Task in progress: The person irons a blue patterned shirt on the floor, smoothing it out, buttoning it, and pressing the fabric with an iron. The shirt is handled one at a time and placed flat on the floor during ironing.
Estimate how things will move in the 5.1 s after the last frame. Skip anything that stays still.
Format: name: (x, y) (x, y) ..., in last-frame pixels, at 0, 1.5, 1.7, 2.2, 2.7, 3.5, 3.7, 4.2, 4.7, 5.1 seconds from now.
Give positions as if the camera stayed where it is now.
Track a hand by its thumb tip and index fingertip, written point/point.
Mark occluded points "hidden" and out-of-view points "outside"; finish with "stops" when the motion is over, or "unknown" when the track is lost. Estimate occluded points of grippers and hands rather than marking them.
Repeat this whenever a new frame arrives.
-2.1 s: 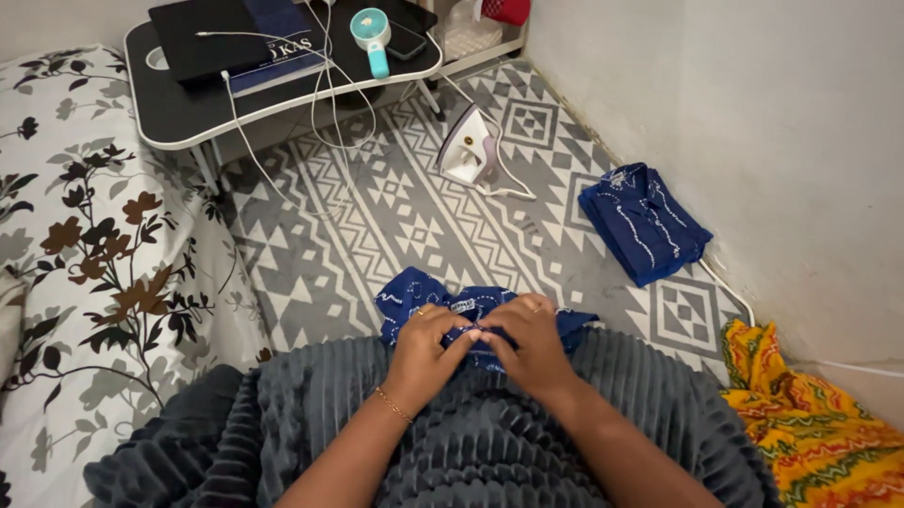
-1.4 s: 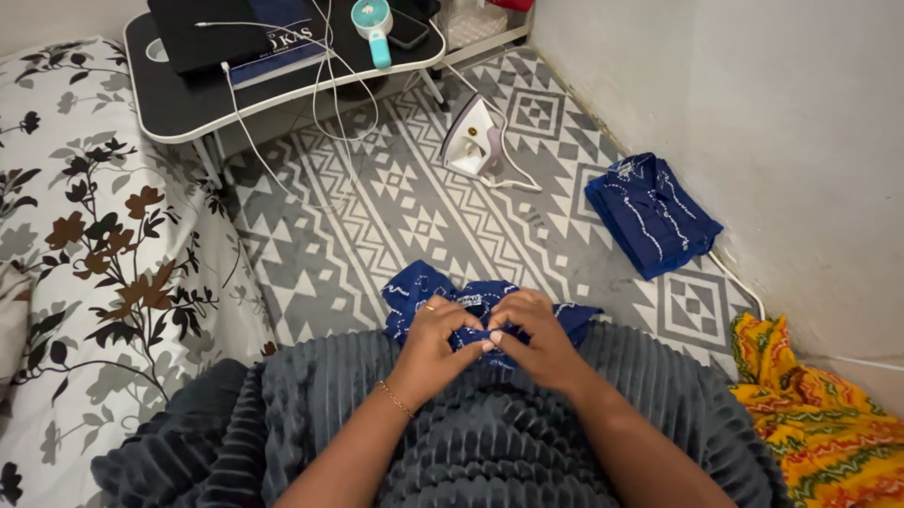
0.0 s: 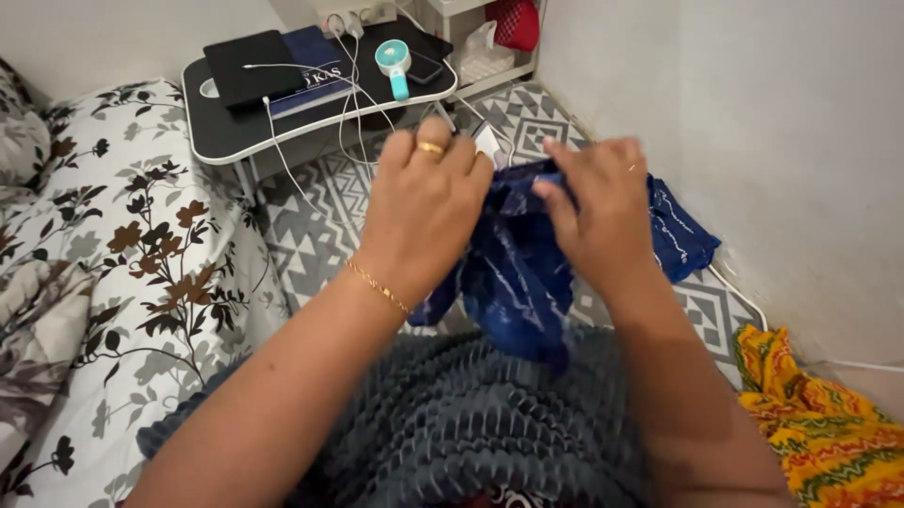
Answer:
blue patterned shirt: (511, 261) (482, 245) (481, 243) (493, 251) (482, 251) (487, 262) (489, 261) (489, 257) (476, 251) (481, 246)
left hand: (470, 180)/(470, 177) (468, 273)/(460, 249) (466, 301)/(470, 268) (443, 271)/(440, 270) (436, 300)/(424, 288) (443, 315)/(440, 312) (437, 317)/(440, 313) (451, 301)/(448, 298) (490, 294)/(488, 287) (490, 294)/(492, 289)
right hand: (536, 187)/(547, 146) (516, 266)/(520, 266) (511, 299)/(525, 284) (586, 258)/(591, 262) (516, 315)/(514, 307) (539, 313)/(541, 313) (566, 294)/(566, 297) (538, 290)/(544, 282) (491, 296)/(502, 293) (497, 296)/(503, 294)

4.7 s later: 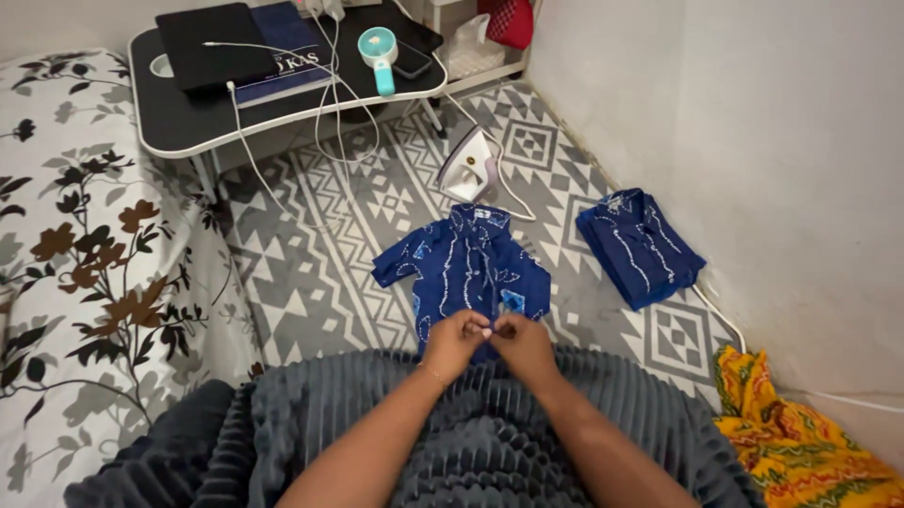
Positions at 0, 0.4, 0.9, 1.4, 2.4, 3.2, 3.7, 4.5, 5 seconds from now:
left hand: (487, 332)/(484, 324) (485, 329)/(487, 324) (484, 330)/(483, 324) (482, 334)/(484, 333) (487, 358)/(482, 340) (490, 364)/(488, 349) (493, 365)/(496, 352) (475, 318)/(471, 314) (468, 323)/(465, 318)

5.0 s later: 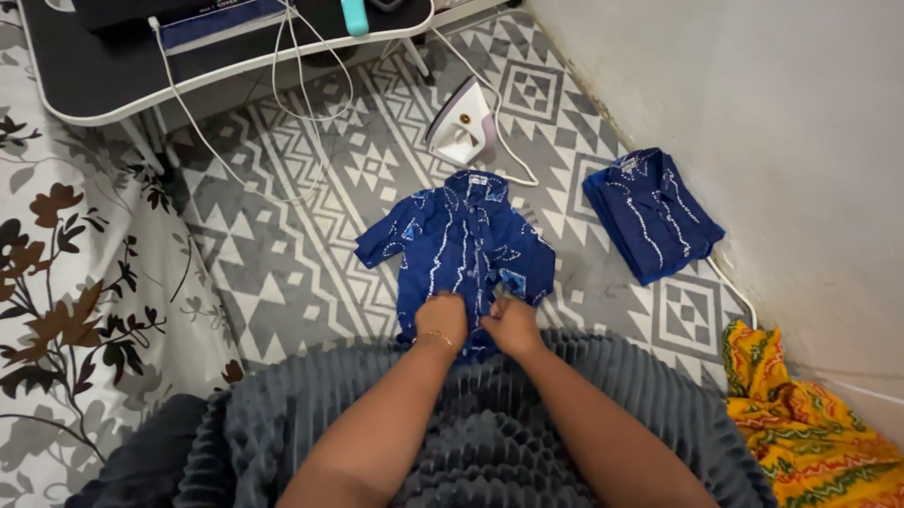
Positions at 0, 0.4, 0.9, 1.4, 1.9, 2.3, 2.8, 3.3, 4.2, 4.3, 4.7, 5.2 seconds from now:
left hand: (459, 312)/(456, 306) (477, 308)/(476, 304) (480, 308)/(475, 305) (482, 305)/(478, 302) (482, 301)/(479, 304) (476, 304)/(462, 297) (475, 301)/(455, 292) (488, 318)/(473, 290) (487, 333)/(478, 294) stops
right hand: (484, 320)/(495, 314) (480, 312)/(493, 309) (494, 307)/(488, 305) (494, 306)/(490, 307) (486, 308)/(491, 306) (480, 315)/(485, 313) (486, 310)/(486, 313) (480, 298)/(489, 298) (490, 286)/(493, 283) (485, 289)/(492, 287) (483, 312)/(493, 299) (494, 309)/(497, 310)

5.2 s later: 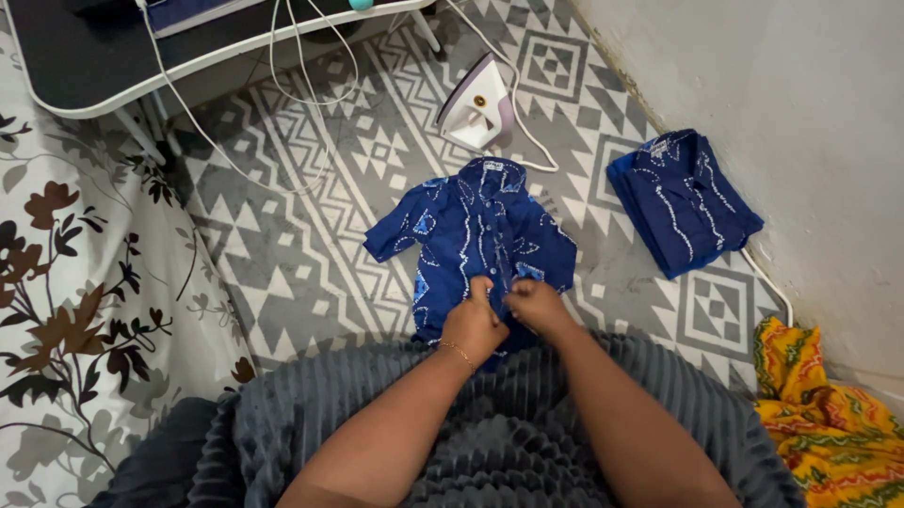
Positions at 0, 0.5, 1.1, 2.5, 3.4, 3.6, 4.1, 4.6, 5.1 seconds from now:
left hand: (500, 326)/(487, 284) (501, 323)/(492, 284) (491, 270)/(490, 266) (497, 262)/(494, 261) (499, 256)/(494, 257) (494, 256)/(491, 256) (496, 262)/(483, 254) (502, 268)/(503, 263) (504, 273)/(505, 270)
right hand: (504, 301)/(507, 302) (498, 279)/(514, 288) (498, 279)/(519, 275) (503, 263)/(506, 263) (499, 262)/(503, 261) (495, 264)/(499, 260) (501, 265)/(501, 264) (498, 241)/(509, 226) (508, 239)/(514, 237)

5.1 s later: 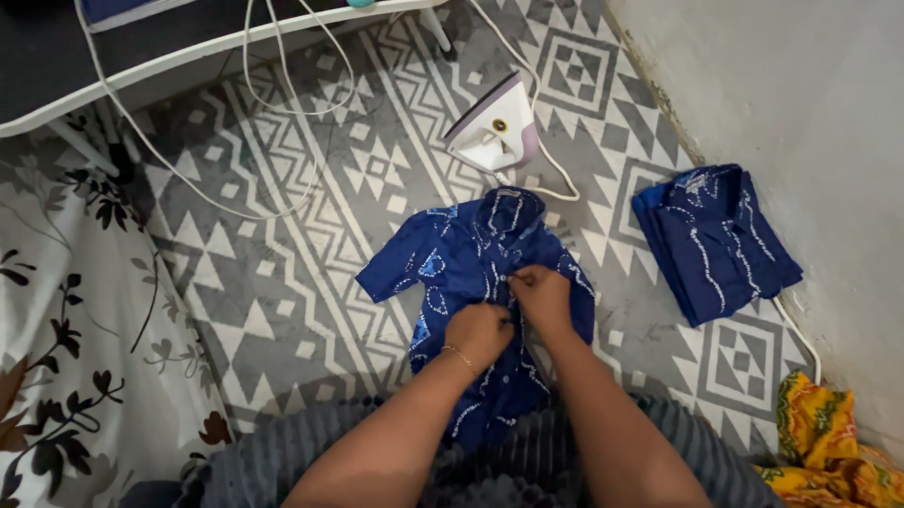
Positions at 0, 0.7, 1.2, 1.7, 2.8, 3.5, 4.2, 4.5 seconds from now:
blue patterned shirt: (490, 302) (497, 300) (499, 305) (494, 310) (495, 394) (492, 389) (483, 374) (479, 359)
left hand: (508, 326)/(509, 320) (499, 269)/(497, 266) (497, 272)/(496, 273) (499, 283)/(496, 280) (475, 407)/(464, 396) (468, 397)/(468, 398) (469, 387)/(469, 389) (463, 372)/(461, 373)
right hand: (513, 279)/(518, 276) (507, 276)/(514, 272) (506, 276)/(513, 274) (507, 285)/(507, 281) (487, 465)/(495, 453) (484, 453)/(489, 436) (482, 427)/(480, 411) (479, 410)/(476, 391)

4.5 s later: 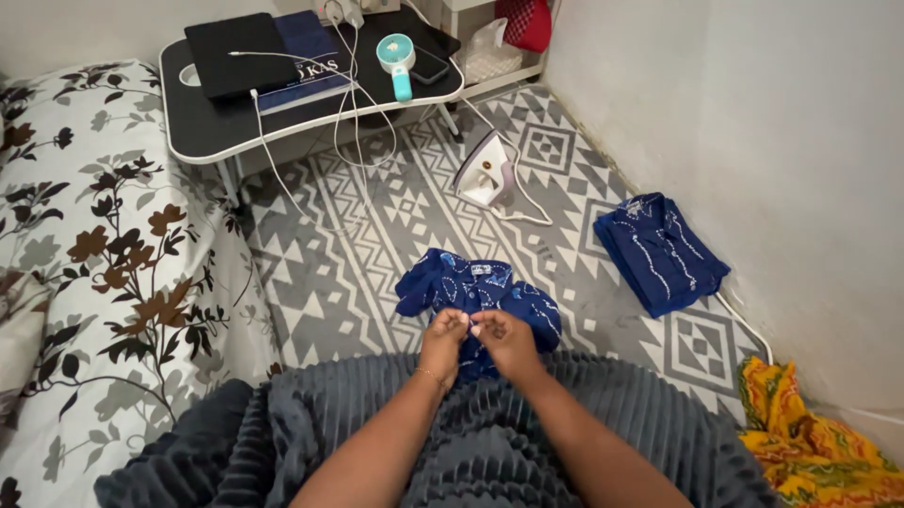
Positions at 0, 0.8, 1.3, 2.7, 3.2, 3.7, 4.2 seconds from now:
blue patterned shirt: (476, 302) (484, 321) (487, 319) (444, 300) (435, 291) (456, 287) (451, 304)
left hand: (467, 319)/(465, 319) (453, 345)/(441, 308) (517, 293)/(482, 284) (397, 228)/(404, 220) (343, 233)/(354, 231) (357, 228)/(369, 228) (346, 243)/(318, 266)
right hand: (475, 331)/(473, 320) (558, 309)/(557, 305) (536, 312)/(533, 303) (564, 299)/(546, 261) (634, 257)/(643, 208) (627, 298)/(660, 212) (624, 249)/(701, 167)

